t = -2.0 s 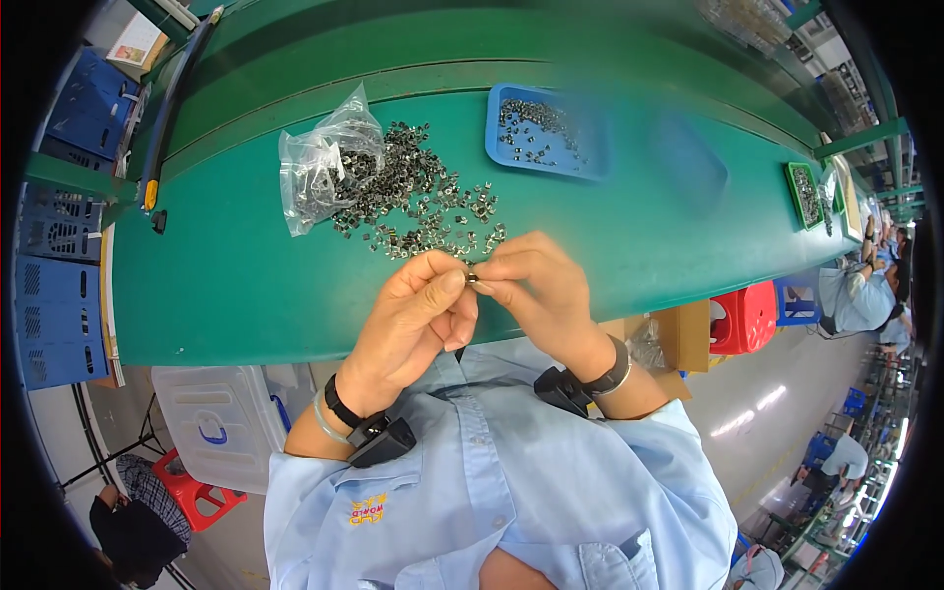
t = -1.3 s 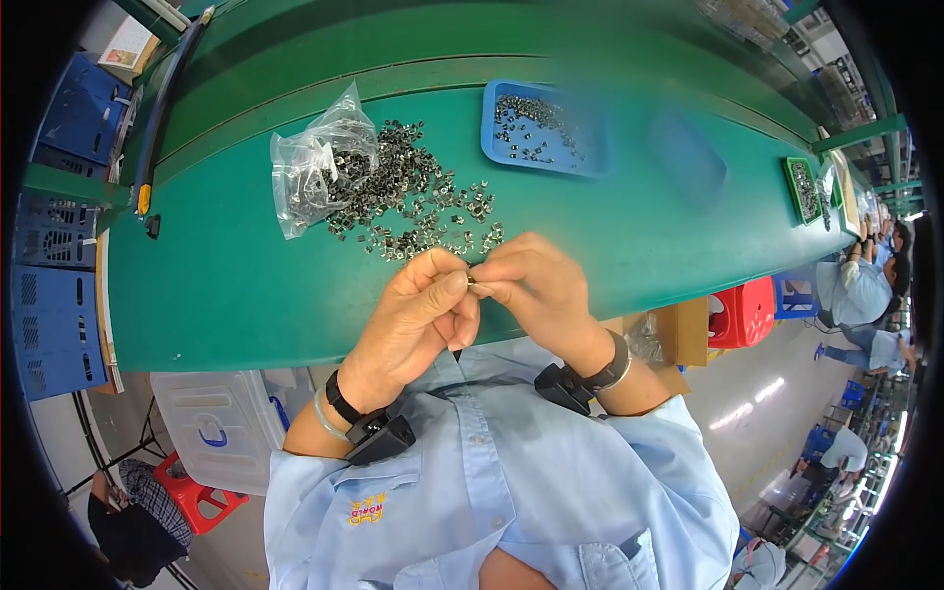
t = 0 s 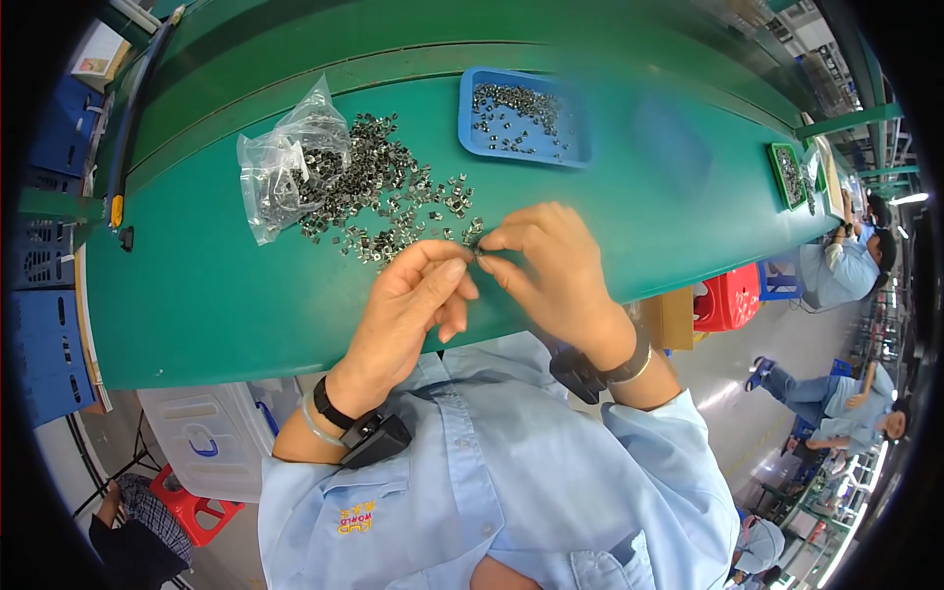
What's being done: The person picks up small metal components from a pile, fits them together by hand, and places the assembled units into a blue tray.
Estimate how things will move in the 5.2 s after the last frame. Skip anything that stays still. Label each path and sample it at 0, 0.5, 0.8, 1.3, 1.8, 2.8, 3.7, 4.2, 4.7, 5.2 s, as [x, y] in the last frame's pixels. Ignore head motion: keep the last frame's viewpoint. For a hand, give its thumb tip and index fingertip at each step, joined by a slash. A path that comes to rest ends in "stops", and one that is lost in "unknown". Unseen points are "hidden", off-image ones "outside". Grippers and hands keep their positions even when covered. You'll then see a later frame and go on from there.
small metal component: [478, 251] [463, 274] [458, 276] [460, 281] [456, 287] hidden hidden hidden hidden hidden
small metal component: hidden hidden hidden hidden hidden hidden [459, 259] [456, 275] stops
left hand: [452, 259]/[467, 264] [446, 271]/[463, 277] [444, 272]/[453, 275] [445, 275]/[451, 280] [432, 279]/[445, 291] [395, 263]/[414, 265] [441, 253]/[457, 258] [435, 268]/[451, 277] stops
right hand: [489, 264]/[495, 242] [471, 287]/[476, 266] [468, 285]/[471, 272] [467, 291]/[469, 274] [460, 299]/[468, 285] [536, 140]/[534, 128] [469, 270]/[471, 253] [463, 282]/[463, 266] stops

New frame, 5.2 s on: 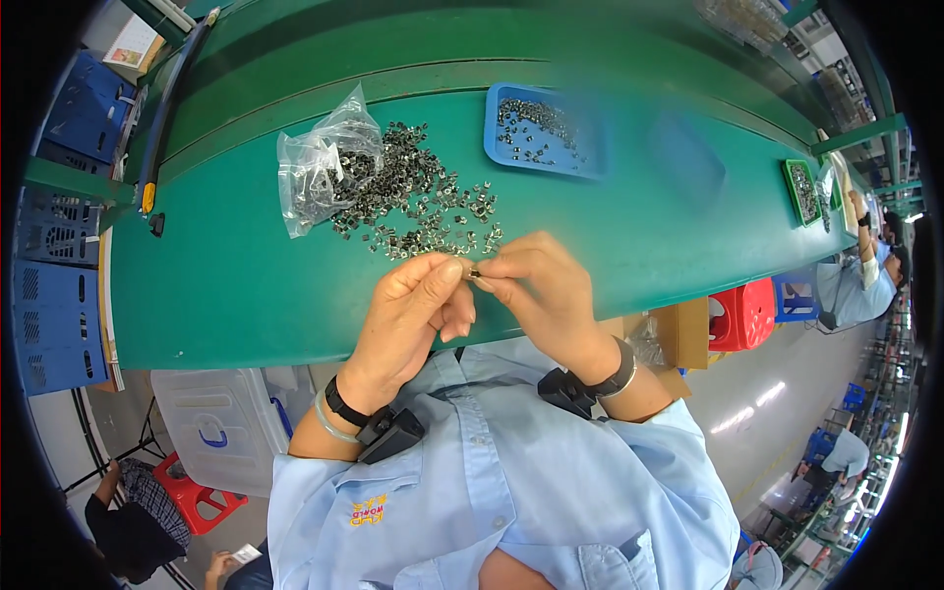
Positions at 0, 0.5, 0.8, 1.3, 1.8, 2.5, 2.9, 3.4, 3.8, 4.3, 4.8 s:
small metal component: hidden hidden hidden hidden hidden [504, 245] [489, 255] [476, 262] [470, 259] [480, 273] [478, 268]
left hand: [455, 263]/[469, 276] [460, 264]/[471, 277] [461, 264]/[470, 278] [455, 264]/[467, 270] [405, 250]/[425, 249] [471, 244]/[485, 251] [472, 246]/[490, 258] [455, 248]/[475, 258] [455, 254]/[469, 258] [468, 266]/[471, 273] [462, 261]/[469, 269]
right hand: [483, 284]/[488, 268] [484, 282]/[488, 270] [486, 281]/[491, 273] [480, 280]/[484, 271] [545, 180]/[545, 170] [516, 252]/[517, 242] [497, 263]/[497, 248] [494, 269]/[487, 254] [484, 272]/[486, 256] [490, 282]/[490, 271] [484, 276]/[487, 266]

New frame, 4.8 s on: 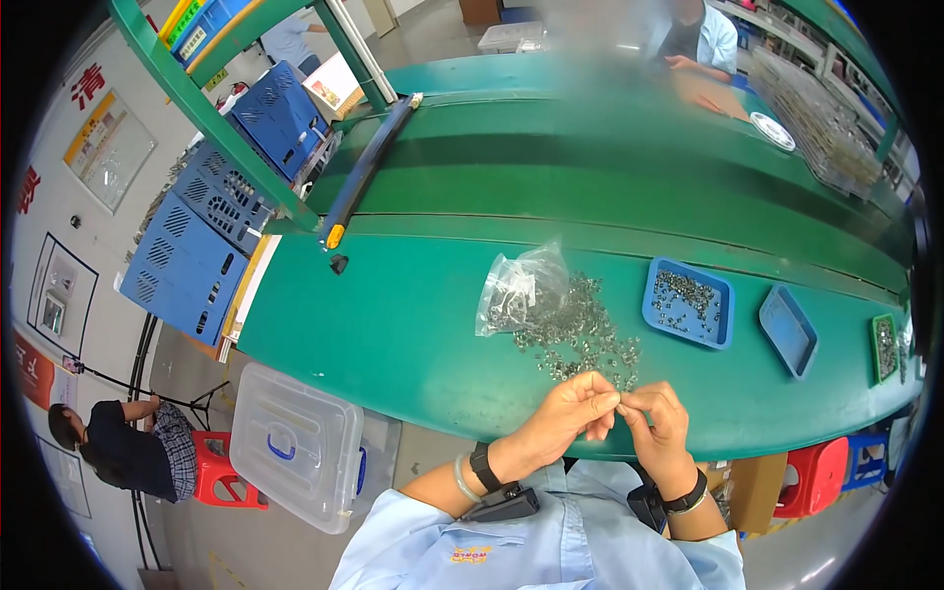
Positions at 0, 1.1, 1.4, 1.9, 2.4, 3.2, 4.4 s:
small metal component: hidden hidden hidden hidden hidden [639, 348] [606, 390]
left hand: [611, 393]/[612, 401] [602, 390]/[604, 400] [604, 395]/[610, 403] [609, 393]/[611, 400] [607, 396]/[613, 400] [576, 381]/[586, 386] [598, 383]/[607, 396]
right hand: [620, 409]/[626, 401] [616, 408]/[625, 399] [614, 415]/[622, 405] [617, 410]/[626, 401] [615, 411]/[625, 402] [650, 354]/[652, 345] [613, 401]/[620, 393]

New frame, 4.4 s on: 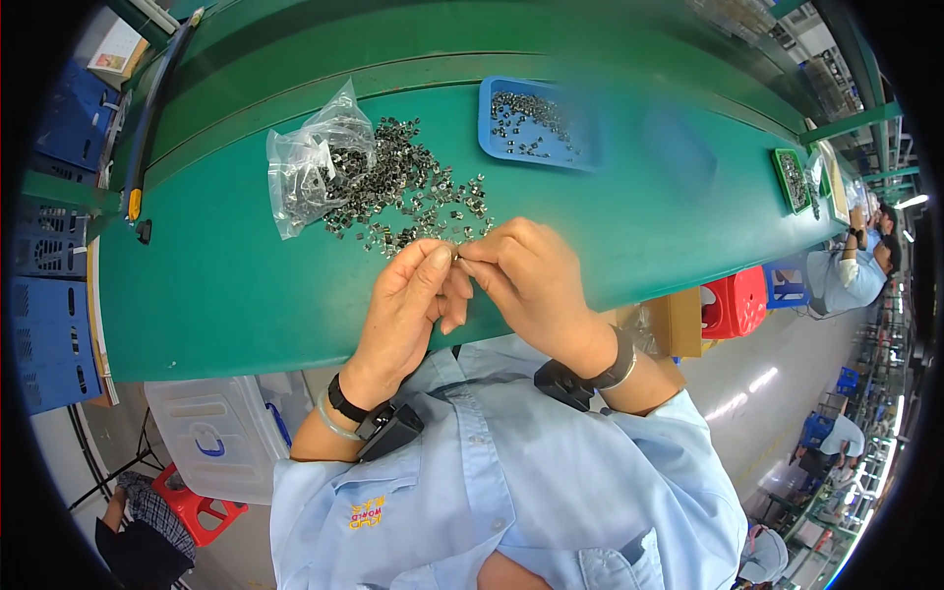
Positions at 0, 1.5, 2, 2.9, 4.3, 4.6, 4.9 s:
small metal component: [456, 255] [463, 288] [465, 273] [470, 285] hidden hidden hidden
small metal component: hidden hidden hidden hidden hidden [484, 181] [489, 243]
left hand: [441, 249]/[461, 261] [449, 278]/[455, 283] [447, 268]/[456, 276] [454, 274]/[462, 278] [433, 263]/[444, 262] [436, 263]/[447, 262] [468, 254]/[484, 252]
right hand: [471, 266]/[475, 254] [468, 300]/[475, 284] [475, 288]/[477, 273] [478, 292]/[479, 280] [497, 186]/[488, 173] [501, 189]/[494, 178] [491, 251]/[489, 238]

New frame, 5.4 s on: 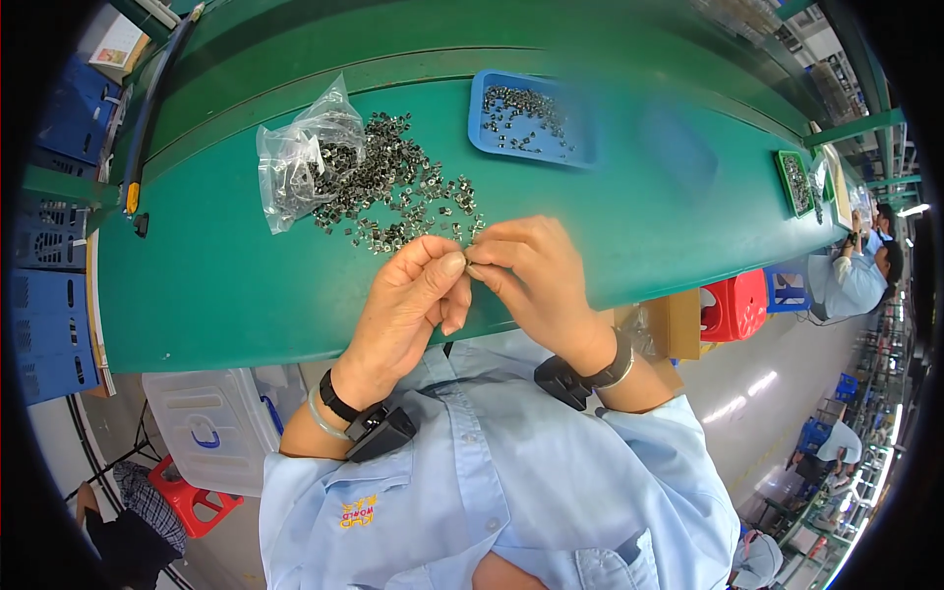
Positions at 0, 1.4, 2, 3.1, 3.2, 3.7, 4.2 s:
small metal component: [468, 263] [459, 262] [451, 278] [456, 276] [454, 272] [456, 272] hidden
left hand: [452, 254]/[467, 255] [447, 255]/[449, 267] [428, 263]/[443, 274] [436, 259]/[448, 272] [435, 258]/[445, 273] [437, 255]/[444, 275] [417, 241]/[437, 248]
right hand: [482, 268]/[480, 255] [468, 272]/[468, 260] [459, 287]/[461, 273] [460, 285]/[467, 274] [459, 284]/[464, 271] [461, 284]/[465, 272] [529, 177]/[533, 168]

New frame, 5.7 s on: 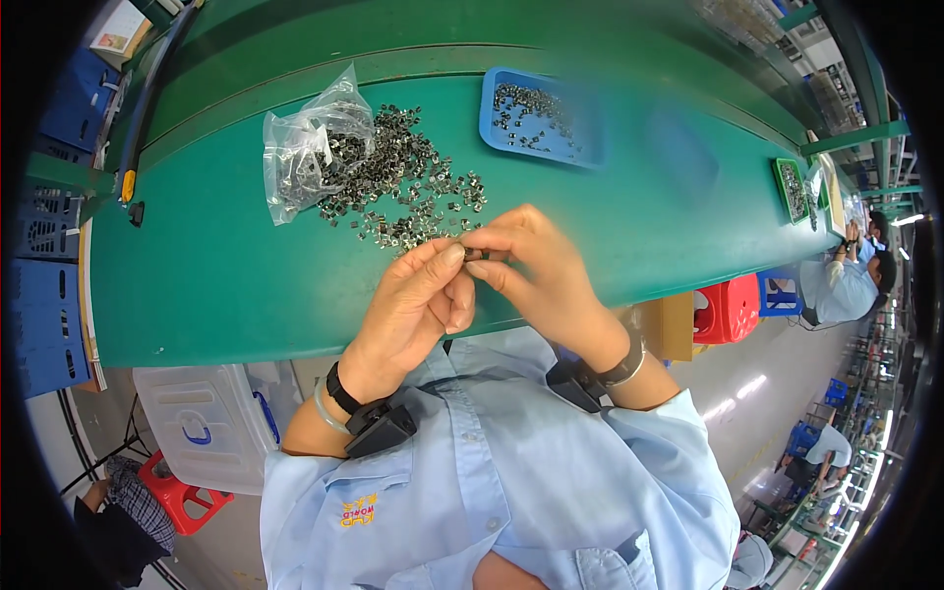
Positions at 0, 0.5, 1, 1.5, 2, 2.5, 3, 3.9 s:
small metal component: [472, 254] [467, 261] [462, 257] [459, 252] [458, 263] [463, 257] [464, 270] [507, 204]
left hand: [450, 245]/[473, 256] [447, 249]/[468, 261] [446, 245]/[465, 261] [439, 242]/[460, 252] [445, 250]/[453, 261] [442, 244]/[455, 260] [445, 252]/[454, 264] [440, 243]/[457, 249]
right hand: [474, 265]/[471, 245] [478, 272]/[478, 251] [479, 270]/[479, 252] [476, 263]/[478, 249] [470, 270]/[472, 257] [471, 268]/[477, 252] [469, 276]/[473, 265] [513, 211]/[518, 201]

